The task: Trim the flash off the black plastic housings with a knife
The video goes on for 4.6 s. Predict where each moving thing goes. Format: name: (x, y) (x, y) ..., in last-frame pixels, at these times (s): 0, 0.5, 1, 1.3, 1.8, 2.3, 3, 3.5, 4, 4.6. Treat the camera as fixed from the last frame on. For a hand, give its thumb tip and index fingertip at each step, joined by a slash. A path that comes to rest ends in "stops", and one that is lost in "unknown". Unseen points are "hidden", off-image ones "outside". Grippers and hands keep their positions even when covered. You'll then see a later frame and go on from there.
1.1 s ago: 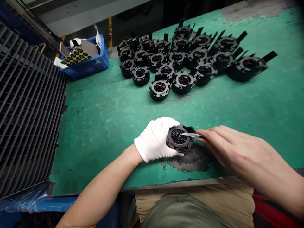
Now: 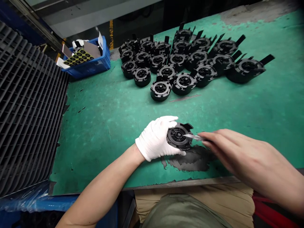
slim metal trimming knife: (210, 141) (208, 144) (206, 142) (207, 139) (209, 129) (213, 139) (214, 134) (212, 132) (216, 135) (216, 148)
left hand: (187, 157)/(177, 128) (187, 161)/(176, 118) (187, 158)/(179, 118) (186, 159)/(178, 119) (187, 160)/(181, 119) (182, 154)/(186, 126) (182, 153)/(186, 127) (181, 153)/(187, 127) (185, 158)/(185, 132) (188, 162)/(185, 133)
right hand: (211, 145)/(199, 139) (201, 147)/(193, 142) (201, 143)/(191, 140) (210, 143)/(189, 139) (207, 134)/(194, 129) (211, 143)/(200, 140) (209, 134)/(196, 138) (213, 132)/(195, 137) (216, 138)/(196, 140) (217, 152)/(201, 142)

